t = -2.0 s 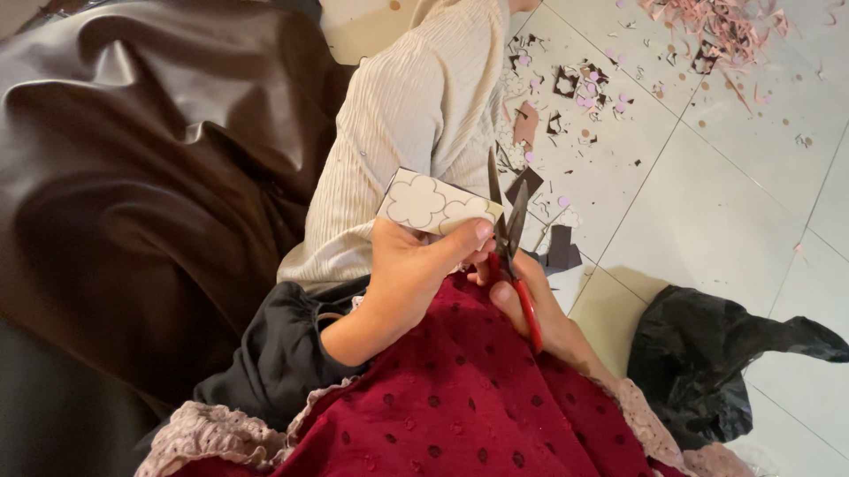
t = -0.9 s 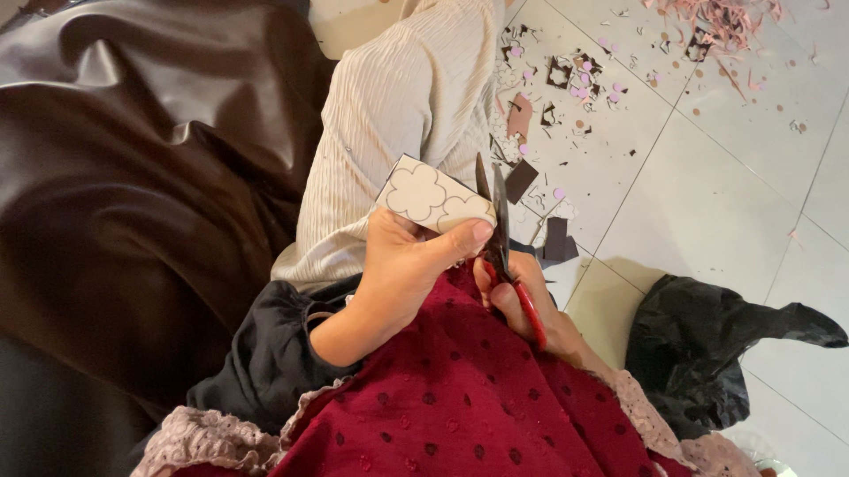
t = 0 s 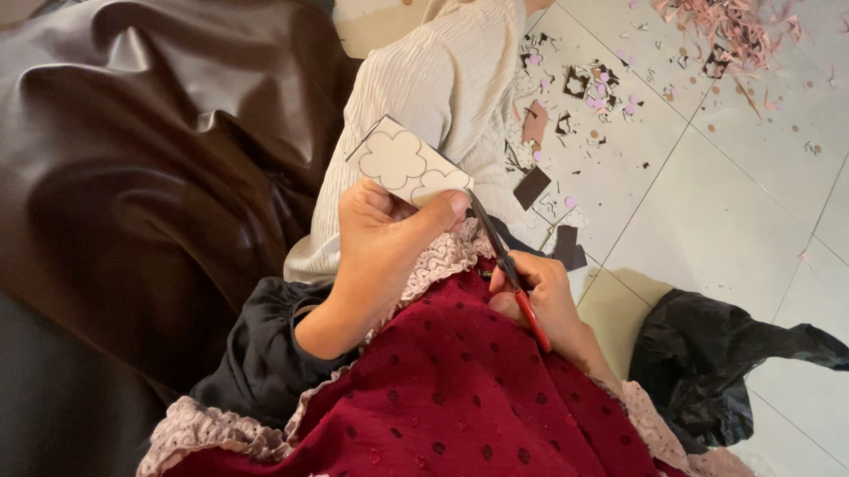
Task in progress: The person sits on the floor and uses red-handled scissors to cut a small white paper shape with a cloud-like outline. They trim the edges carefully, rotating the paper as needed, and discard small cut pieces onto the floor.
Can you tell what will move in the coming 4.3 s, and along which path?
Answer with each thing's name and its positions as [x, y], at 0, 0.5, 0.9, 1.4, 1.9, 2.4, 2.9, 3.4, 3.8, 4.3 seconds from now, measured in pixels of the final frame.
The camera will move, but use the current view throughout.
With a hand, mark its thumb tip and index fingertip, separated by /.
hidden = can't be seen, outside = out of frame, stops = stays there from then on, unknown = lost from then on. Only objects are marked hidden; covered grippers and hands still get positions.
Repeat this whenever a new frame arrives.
red-handled scissors: [507, 265] [513, 265] [512, 262] [522, 264] [526, 271] [519, 268] [517, 270] [517, 271] [529, 251] [505, 251]
white paper with cloud-like outlines: [409, 164] [414, 154] [425, 156] [464, 189] [482, 210] [475, 221] [474, 234] [476, 244] [472, 232] [425, 203]
left hand: [457, 204]/[452, 192] [460, 197]/[456, 186] [458, 187]/[458, 177] [495, 219]/[491, 206] [510, 237]/[509, 230] [507, 244]/[502, 236] [503, 252]/[496, 238] [502, 257]/[492, 239] [501, 246]/[491, 232] [460, 216]/[457, 212]
right hand: [488, 297]/[502, 291] [491, 292]/[517, 296] [500, 301]/[499, 284] [534, 305]/[488, 277] [548, 310]/[489, 289] [534, 303]/[482, 284] [511, 301]/[496, 280] [524, 306]/[489, 279] [522, 280]/[494, 271] [496, 288]/[487, 269]

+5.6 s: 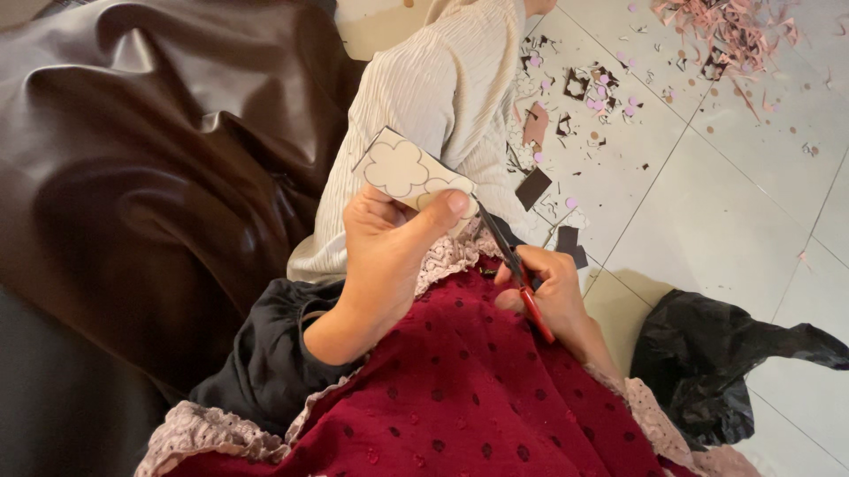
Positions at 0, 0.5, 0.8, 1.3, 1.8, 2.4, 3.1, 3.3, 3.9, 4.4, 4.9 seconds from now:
red-handled scissors: [512, 262] [511, 265] [513, 272] [518, 272] [518, 268] [520, 257] [525, 276] stops
white paper with cloud-like outlines: [413, 175] [435, 199] [447, 207] [458, 216] [464, 223] [450, 186] [489, 174] [491, 172] [490, 179] [485, 174] [505, 204]
left hand: [456, 204]/[443, 191] [476, 216]/[474, 204] [485, 226]/[482, 223] [499, 238]/[490, 233] [501, 239]/[487, 238] [472, 221]/[468, 206] [480, 220]/[479, 191] [484, 219]/[480, 189] [479, 226]/[479, 196] [466, 211]/[469, 192] [499, 235]/[489, 219]
right hand: [490, 300]/[507, 284] [497, 305]/[488, 289] [510, 312]/[486, 303] [537, 313]/[486, 302] [537, 313]/[498, 302] [505, 293]/[499, 288] [511, 321]/[514, 295] [513, 318]/[520, 298] [526, 326]/[536, 312] [528, 325]/[524, 304] [526, 318]/[487, 283]

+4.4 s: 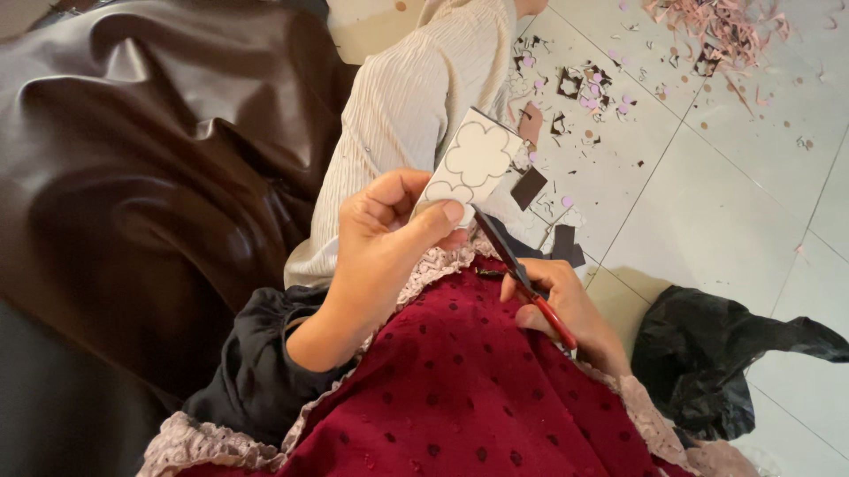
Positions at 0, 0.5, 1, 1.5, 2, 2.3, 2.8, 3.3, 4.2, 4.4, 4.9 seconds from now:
white paper with cloud-like outlines: [468, 167] [490, 197] [503, 212] [491, 209] [502, 208] [497, 206] [495, 211] [498, 216] [504, 233] [503, 233] [502, 219]
left hand: [451, 206]/[453, 187] [486, 230]/[475, 213] [494, 247]/[472, 214] [498, 241]/[467, 216] [487, 228]/[473, 228] [486, 228]/[476, 228] [491, 234]/[473, 236] [490, 235]/[471, 238] [491, 245]/[478, 247] [487, 248]/[479, 245] [487, 235]/[475, 254]
right hand: [520, 321]/[515, 301] [518, 315]/[477, 280] [521, 314]/[489, 279] [537, 308]/[499, 286] [528, 299]/[478, 263] [526, 294]/[481, 243] [530, 297]/[501, 237] [522, 274]/[504, 243] [526, 281]/[488, 232] [526, 288]/[487, 236] [540, 298]/[490, 259]

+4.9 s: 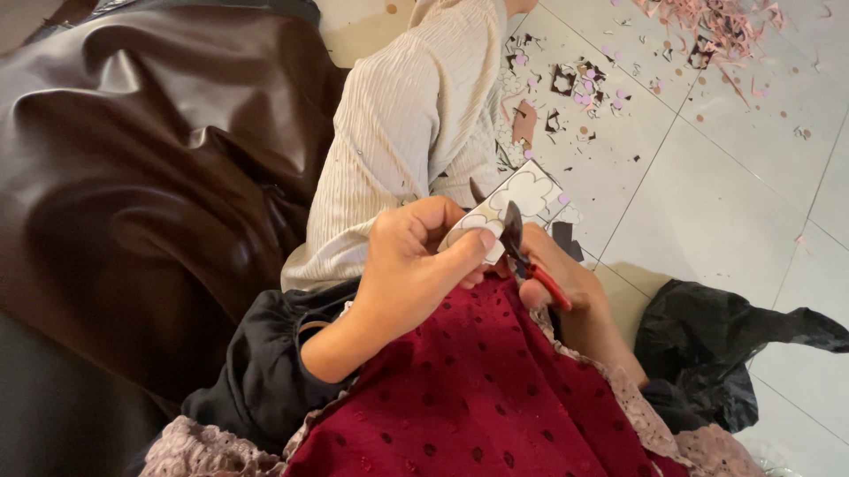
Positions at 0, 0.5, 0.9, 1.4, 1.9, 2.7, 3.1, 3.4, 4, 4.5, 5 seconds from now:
red-handled scissors: [517, 257] [515, 256] [515, 253] [516, 257] [520, 249] [512, 249] [508, 257] [503, 260] [494, 261] stops
white paper with cloud-like outlines: [500, 216] [495, 216] [488, 218] [485, 228] [501, 221] [504, 214] [496, 218] [490, 219] [478, 216] [464, 216] [455, 215]
left hand: [485, 232]/[474, 251] [484, 228]/[474, 245] [480, 229]/[473, 241] [477, 237]/[469, 249] [505, 257]/[492, 230] [498, 230]/[500, 213] [491, 233]/[498, 222] [490, 233]/[495, 225] [477, 227]/[472, 231] [476, 228]/[465, 229] [464, 234]/[449, 232]
right hand: [541, 295]/[492, 257] [527, 285]/[491, 258] [541, 292]/[514, 266] [541, 299]/[513, 272] [492, 249]/[478, 247] [530, 292]/[480, 252] [515, 287]/[484, 269] [523, 297]/[490, 280] [495, 297]/[474, 283] [490, 282]/[489, 284] [529, 305]/[509, 281]

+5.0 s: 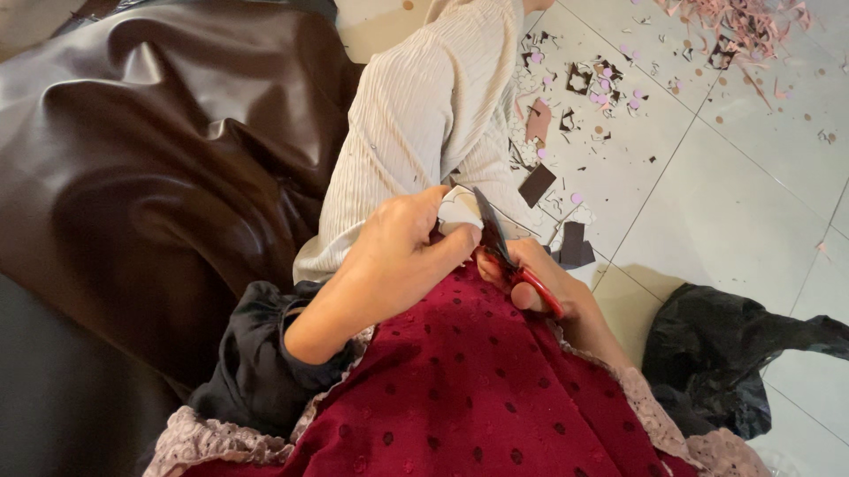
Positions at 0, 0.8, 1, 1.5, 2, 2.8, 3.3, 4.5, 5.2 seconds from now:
red-handled scissors: [501, 258] [509, 248] [511, 250] [513, 253] [520, 263] [524, 259] [511, 243] [517, 256] [511, 257]
white paper with cloud-like outlines: [462, 209] [491, 211] [499, 211] [507, 210] [514, 215] [516, 221] [502, 207] [506, 224] [502, 225]
left hand: [470, 228]/[456, 225] [481, 206]/[468, 158] [486, 220]/[475, 172] [487, 221]/[481, 186] [493, 226]/[484, 202] [494, 231]/[485, 211] [493, 213]/[483, 200] [488, 222]/[485, 222] [489, 224]/[484, 225]
right hand: [531, 299]/[513, 275] [540, 286]/[485, 273] [540, 284]/[487, 265] [547, 297]/[477, 261] [538, 297]/[475, 257] [548, 299]/[483, 243] [538, 290]/[476, 256] [555, 298]/[489, 256] [544, 292]/[487, 250]

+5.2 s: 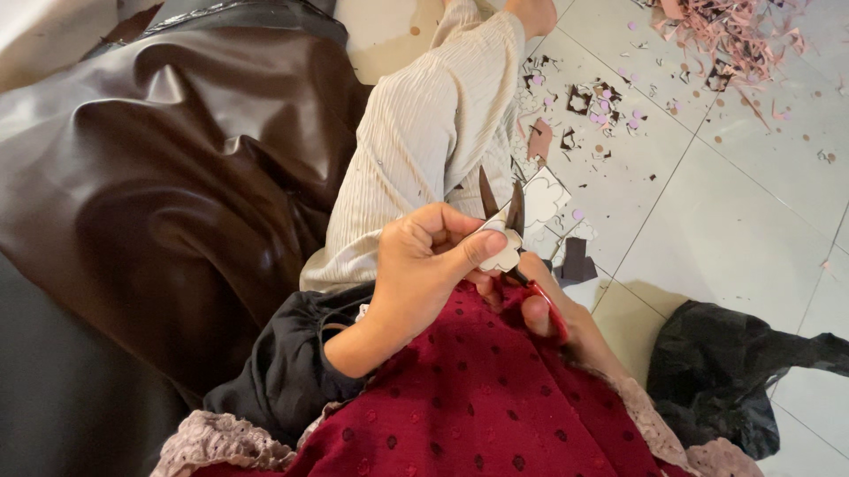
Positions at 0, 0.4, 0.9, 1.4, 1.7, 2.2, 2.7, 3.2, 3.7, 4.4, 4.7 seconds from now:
red-handled scissors: [513, 268] [516, 270] [522, 272] [511, 251] [507, 256] [502, 257] [504, 261] [506, 261] [508, 258] [498, 245] [494, 250]
white paper with cloud-like outlines: [504, 237] [505, 242] [495, 252] [483, 222] [476, 227] [474, 225] [470, 230] [478, 233] [480, 224] [466, 212] [463, 211]
left hand: [492, 236]/[487, 237] [493, 236]/[487, 236] [489, 247]/[478, 246] [493, 220]/[487, 216] [486, 227]/[482, 221] [482, 220]/[478, 221] [478, 225]/[471, 230] [486, 229]/[478, 235] [482, 220]/[477, 217] [476, 215]/[473, 197] [475, 215]/[485, 187]
right hand: [544, 301]/[490, 262] [551, 300]/[493, 262] [557, 305]/[503, 275] [520, 285]/[486, 275] [493, 267]/[494, 280] [516, 285]/[486, 285] [521, 298]/[498, 286] [547, 303]/[486, 269] [536, 297]/[500, 285] [522, 297]/[492, 286] [521, 300]/[482, 287]

